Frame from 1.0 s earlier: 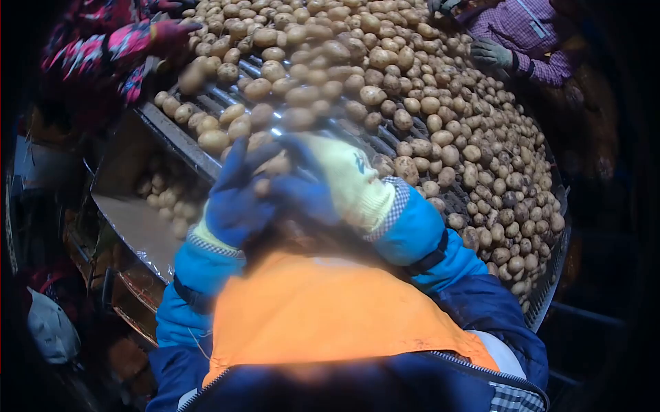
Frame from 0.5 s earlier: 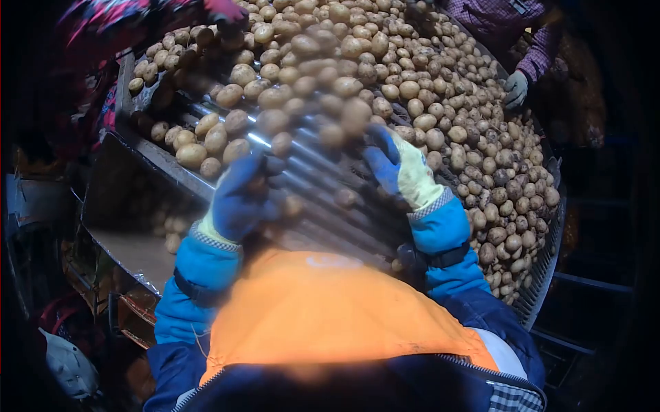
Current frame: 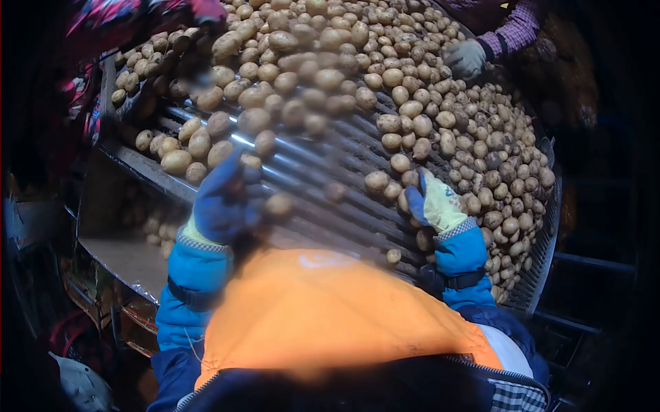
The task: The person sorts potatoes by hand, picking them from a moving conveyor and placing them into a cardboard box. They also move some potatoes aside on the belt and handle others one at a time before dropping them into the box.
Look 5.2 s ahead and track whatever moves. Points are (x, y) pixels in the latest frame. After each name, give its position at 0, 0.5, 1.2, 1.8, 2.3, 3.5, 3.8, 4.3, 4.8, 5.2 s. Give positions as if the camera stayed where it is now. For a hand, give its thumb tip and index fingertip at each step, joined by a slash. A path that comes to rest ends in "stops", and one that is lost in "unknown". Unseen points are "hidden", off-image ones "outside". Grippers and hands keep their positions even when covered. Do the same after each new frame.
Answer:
handful of small potatoes: (243, 179) (240, 180) (234, 183) (248, 178) (246, 169) (244, 175) (250, 175) (249, 170) (236, 181) (164, 196)
small round potato: (278, 205) (278, 205) (278, 205) (268, 187) (257, 168) hidden hidden hidden hidden hidden
small round potato: hidden hidden hidden hidden hidden (335, 125) (331, 124) (286, 135) hidden hidden
oval tan potato: (393, 191) (355, 185) (316, 162) hidden hidden hidden hidden hidden hidden hidden
left hand: (231, 152)/(251, 158) (228, 150)/(245, 152) (217, 158)/(236, 153) (229, 147)/(268, 147) (222, 153)/(255, 139) (217, 160)/(237, 137) (219, 154)/(244, 135) (223, 141)/(261, 129) (210, 154)/(224, 128) (130, 178)/(151, 151)
right hand: (409, 188)/(416, 169) (368, 184)/(372, 159) (322, 182)/(314, 173) (308, 165)/(299, 155) (270, 189)/(261, 143) (333, 114)/(334, 96) (325, 112)/(328, 100) (287, 149)/(278, 124) (253, 149)/(244, 121) (274, 152)/(267, 131)

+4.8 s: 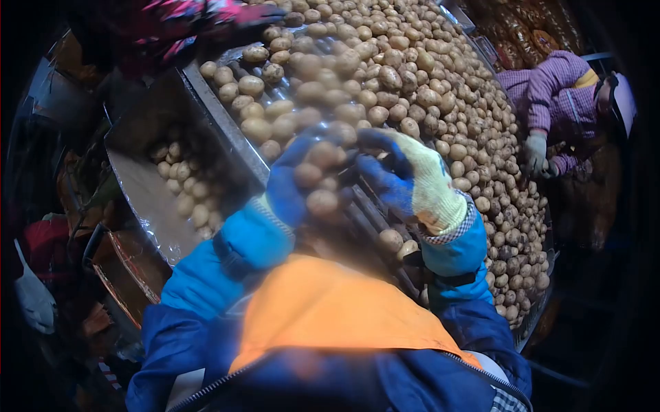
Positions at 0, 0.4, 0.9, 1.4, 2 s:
handful of small potatoes: (320, 179) (251, 155) (77, 157) hidden hidden
left hand: (312, 144)/(331, 129) (225, 119)/(257, 108) (59, 159)/(67, 144) (71, 169)/(82, 158) (357, 212)/(371, 193)
right hand: (364, 163)/(363, 135) (362, 172)/(363, 151) (341, 175)/(342, 157) (377, 163)/(377, 149) (462, 230)/(475, 215)

